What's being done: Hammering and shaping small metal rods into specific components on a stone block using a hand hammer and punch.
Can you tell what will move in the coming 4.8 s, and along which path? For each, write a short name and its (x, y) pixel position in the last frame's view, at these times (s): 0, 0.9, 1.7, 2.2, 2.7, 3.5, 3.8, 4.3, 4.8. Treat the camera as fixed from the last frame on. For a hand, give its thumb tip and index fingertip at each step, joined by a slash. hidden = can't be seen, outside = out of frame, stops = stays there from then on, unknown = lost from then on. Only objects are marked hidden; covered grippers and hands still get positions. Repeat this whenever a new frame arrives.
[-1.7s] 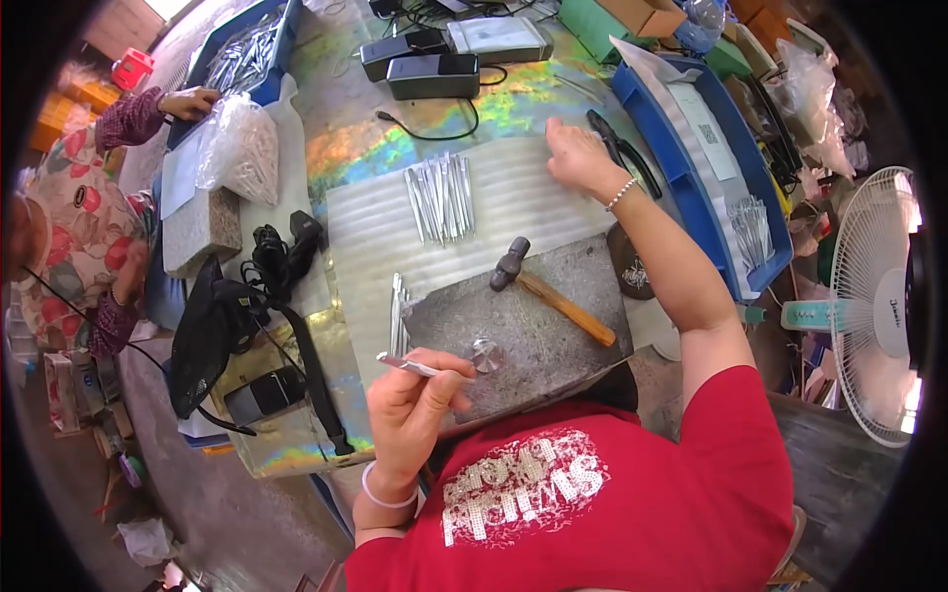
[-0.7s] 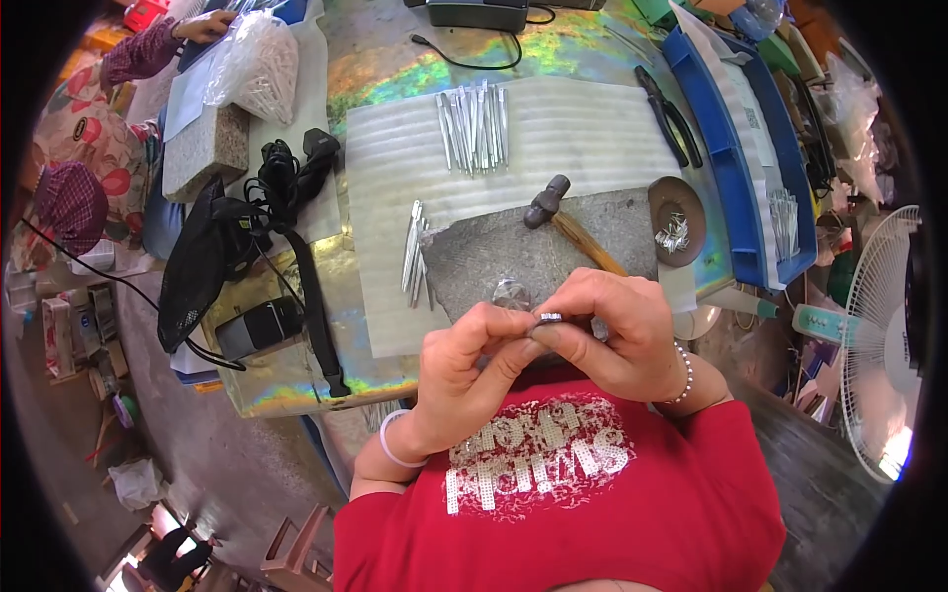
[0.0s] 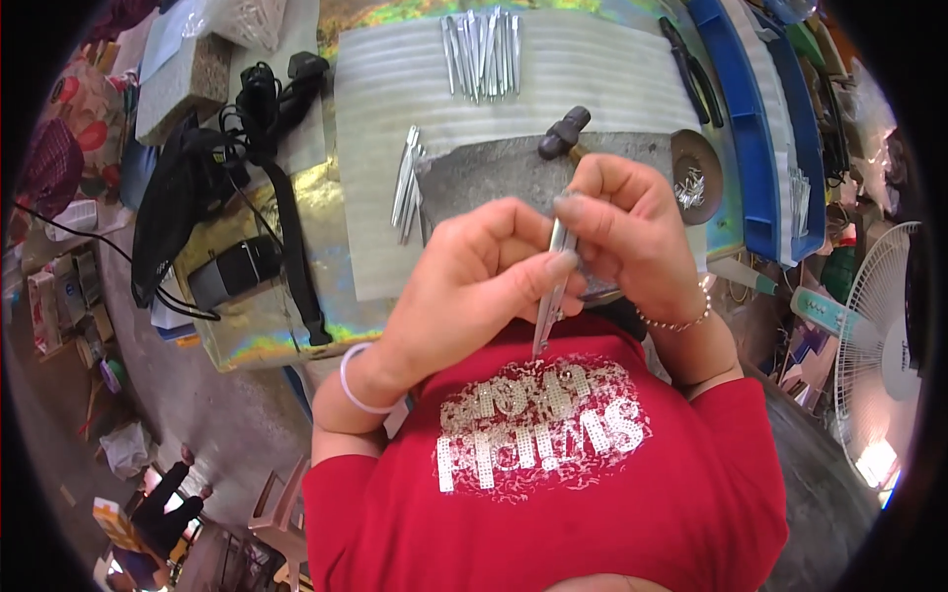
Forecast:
ball-peen hammer with wooden handle: (581, 154) (581, 154) (581, 154) (581, 154) (638, 174) (636, 237) (565, 322) (659, 343) (632, 351)
tapered silver metal rod: (548, 289) (567, 307) (443, 268) (431, 270) (437, 224) (512, 281) (524, 267) (535, 266) (531, 262)
silver metal rod with knobbed tip: (560, 289) (579, 303) (626, 71) stops
left hand: (563, 255)/(560, 250) (580, 260)/(578, 256) (467, 272)/(452, 257) (472, 281)/(471, 267) (496, 240)/(499, 235) (507, 258)/(523, 244) (527, 284)/(529, 252) (516, 261)/(533, 249) (517, 260)/(533, 250)
right hand: (565, 199)/(576, 218) (597, 211)/(602, 231) (607, 27)/(619, 37) (619, 196)/(627, 150) (630, 211)/(635, 174) (617, 280)/(624, 231) (557, 333)/(566, 298) (659, 353)/(662, 297) (651, 360)/(650, 310)

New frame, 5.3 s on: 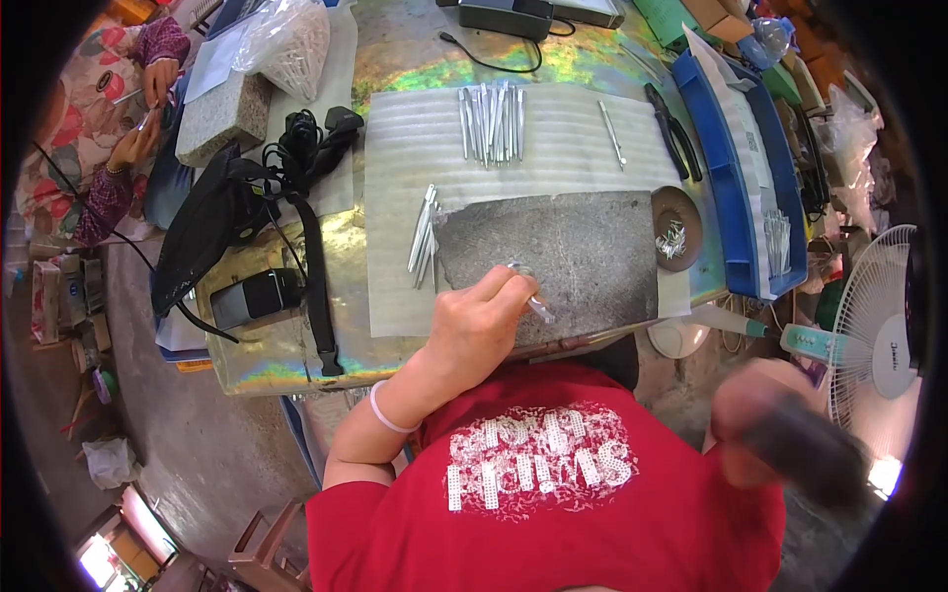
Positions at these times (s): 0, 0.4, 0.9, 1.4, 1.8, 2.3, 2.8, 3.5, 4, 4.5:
ball-peen hammer with wooden handle: (788, 441) (642, 351) (657, 310) (591, 243) stops
tapered silver metal rod: (533, 302) (529, 302) (483, 280) (459, 247) (481, 250) (495, 268) (523, 288) (542, 334) (545, 329) (565, 341)
silver metal rod with knobbed tip: (612, 135) (612, 135) (612, 135) (612, 135) (611, 137) (631, 205) (554, 283) (551, 326) (555, 326) (578, 337)
left hand: (517, 305)/(527, 294) (515, 301)/(526, 294) (515, 295)/(519, 292) (476, 258)/(492, 252) (493, 254)/(499, 235) (509, 288)/(510, 249) (522, 317)/(520, 285) (553, 329)/(539, 324) (562, 296)/(547, 312) (596, 328)/(556, 336)
right hand: (671, 408)/(665, 368) (649, 393)/(646, 331) (653, 355)/(650, 286) (618, 277)/(611, 230) (602, 116)/(605, 96) (623, 183)/(613, 186) (544, 293)/(543, 278) (546, 284)/(564, 288) (550, 242)/(566, 263) (589, 269)/(591, 287)

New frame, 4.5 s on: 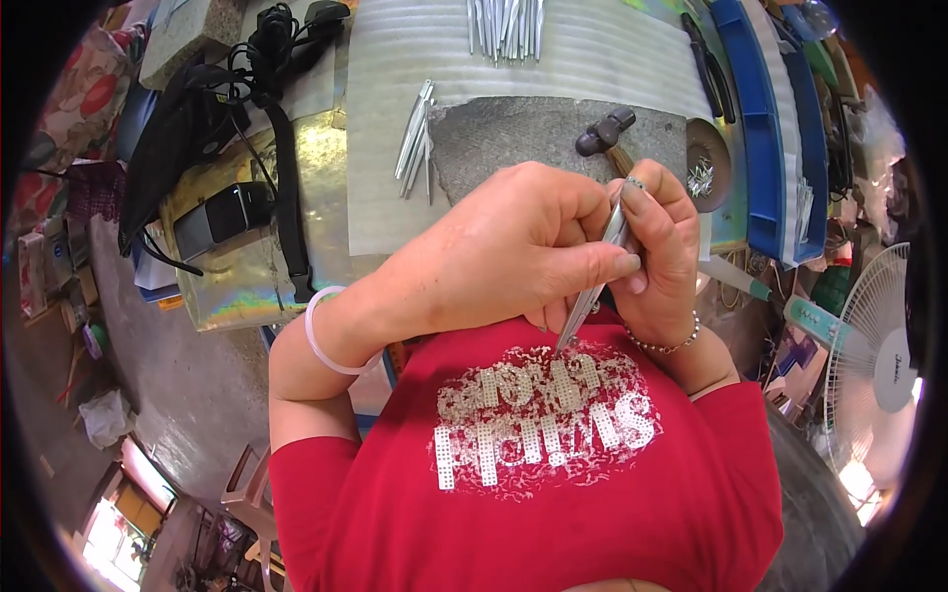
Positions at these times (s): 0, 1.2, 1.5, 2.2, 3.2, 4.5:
ball-peen hammer with wooden handle: (618, 154) (618, 154) (618, 154) (618, 154) (636, 163) (624, 168)
tapered silver metal rod: (595, 269) (580, 223) (555, 253) (549, 239) (432, 52) (427, 140)
silver metal rod with knobbed tip: (606, 266) (642, 44) stops
left hand: (636, 259)/(583, 261) (536, 245)/(532, 236) (553, 289)/(547, 262) (552, 267)/(542, 255) (429, 22)/(446, 14) (408, 146)/(399, 126)
right hand: (629, 183)/(630, 207) (587, 217)/(574, 205) (561, 215)/(549, 218) (540, 194)/(537, 198) (652, 203)/(650, 183) (639, 206)/(638, 155)

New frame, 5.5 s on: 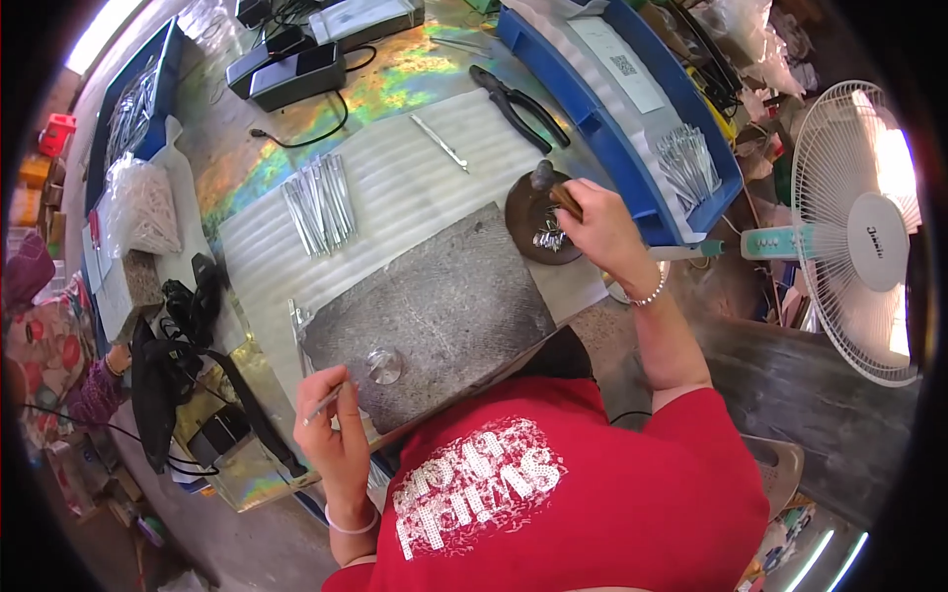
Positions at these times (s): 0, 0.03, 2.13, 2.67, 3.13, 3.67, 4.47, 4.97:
ball-peen hammer with wooden handle: (560, 194) (558, 192) (415, 374) (386, 371) (420, 328) (434, 335) (400, 421) (393, 447)
tapered silver metal rod: (326, 403) (329, 402) (360, 392) (309, 408) (340, 387) (343, 391) (411, 398) (405, 379)
left hand: (345, 386)/(341, 376) (347, 387)/(343, 377) (359, 394)/(370, 383) (323, 408)/(331, 398) (377, 378)/(379, 372) (377, 377)/(379, 371) (403, 395)/(401, 373) (389, 385)/(390, 375)
right hand: (567, 211)/(566, 197) (564, 210)/(566, 197) (401, 405)/(397, 381) (411, 380)/(381, 333) (438, 346)/(422, 311) (447, 360)/(433, 322) (430, 435)/(395, 397) (489, 426)/(425, 400)

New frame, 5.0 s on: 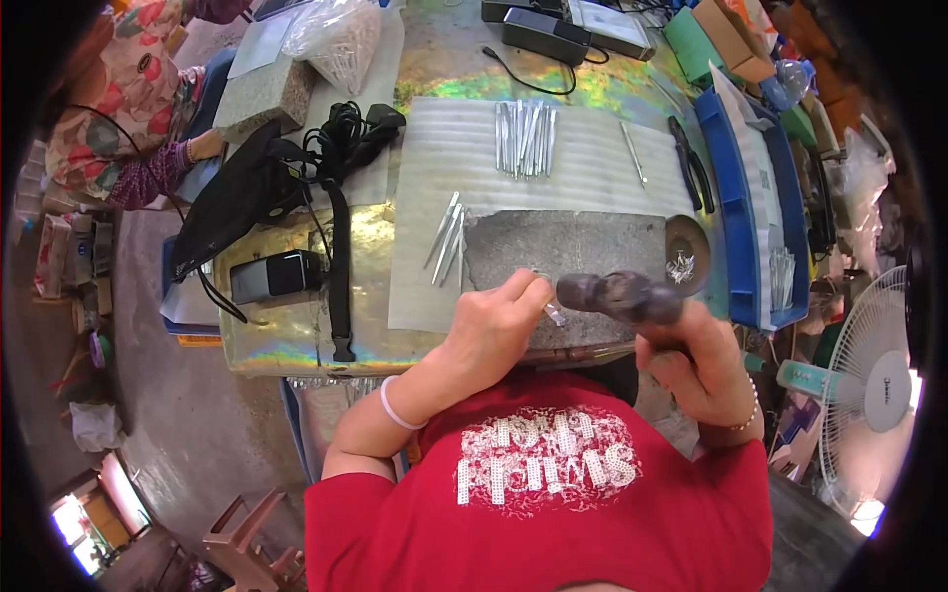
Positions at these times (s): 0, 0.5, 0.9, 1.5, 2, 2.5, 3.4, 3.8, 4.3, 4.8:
ball-peen hammer with wooden handle: (640, 311) (622, 345) (616, 343) (799, 497) (623, 260) (614, 257) stops
silver metal rod with knobbed tip: (634, 154) (634, 154) (634, 154) (634, 154) (634, 154) (634, 154) (603, 291) (589, 291) (585, 293) (565, 316)
tapered silver metal rod: (550, 308) (550, 307) (551, 305) (550, 304) (470, 245) (476, 231) (568, 282) (573, 298) (574, 298) (558, 321)
left hand: (526, 308)/(542, 296) (529, 308)/(546, 297) (528, 309)/(545, 298) (536, 305)/(552, 295) (502, 261)/(519, 266) (512, 259)/(502, 222) (557, 305)/(564, 278) (556, 322)/(555, 305) (563, 329)/(561, 318) (577, 296)/(560, 295)
right hand: (647, 357)/(642, 301) (651, 383)/(651, 328) (643, 389)/(643, 333) (689, 432)/(693, 406) (642, 301)/(635, 255) (648, 167)/(651, 146) (598, 293)/(597, 277) (573, 310)/(581, 290) (573, 306)/(579, 300) (572, 248)/(581, 265)

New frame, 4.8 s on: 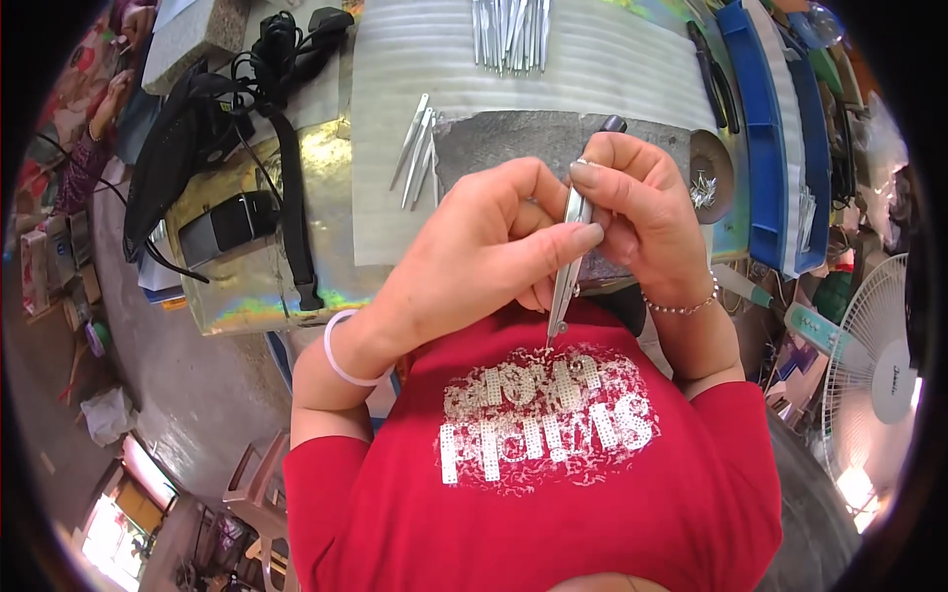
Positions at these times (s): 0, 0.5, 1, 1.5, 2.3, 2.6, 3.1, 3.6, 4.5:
ball-peen hammer with wooden handle: (612, 129) (612, 129) (612, 129) (612, 129) (612, 129) (612, 129) (612, 129) (660, 177) (655, 212)
silver metal rod with knobbed tip: (573, 259) (590, 265) (589, 276) (580, 291) (587, 261) (669, 78) (651, 49) stops
tapered silver metal rod: (563, 263) (579, 268) (580, 277) (570, 293) (556, 259) (435, 217) (456, 234) (440, 208) (487, 230)
left hand: (589, 231)/(565, 227) (628, 237)/(584, 239) (612, 248)/(585, 248) (591, 291)/(565, 278) (572, 271)/(558, 241) (472, 239)/(436, 202) (482, 244)/(476, 235) (492, 220)/(492, 204) (521, 229)/(530, 219)
right hand: (582, 165)/(593, 187) (617, 176)/(620, 198) (609, 188)/(609, 206) (583, 220)/(588, 241) (614, 169)/(608, 194) (660, 17)/(661, 37) (670, 145)/(678, 112) (650, 221)/(652, 188) (626, 256)/(625, 225)

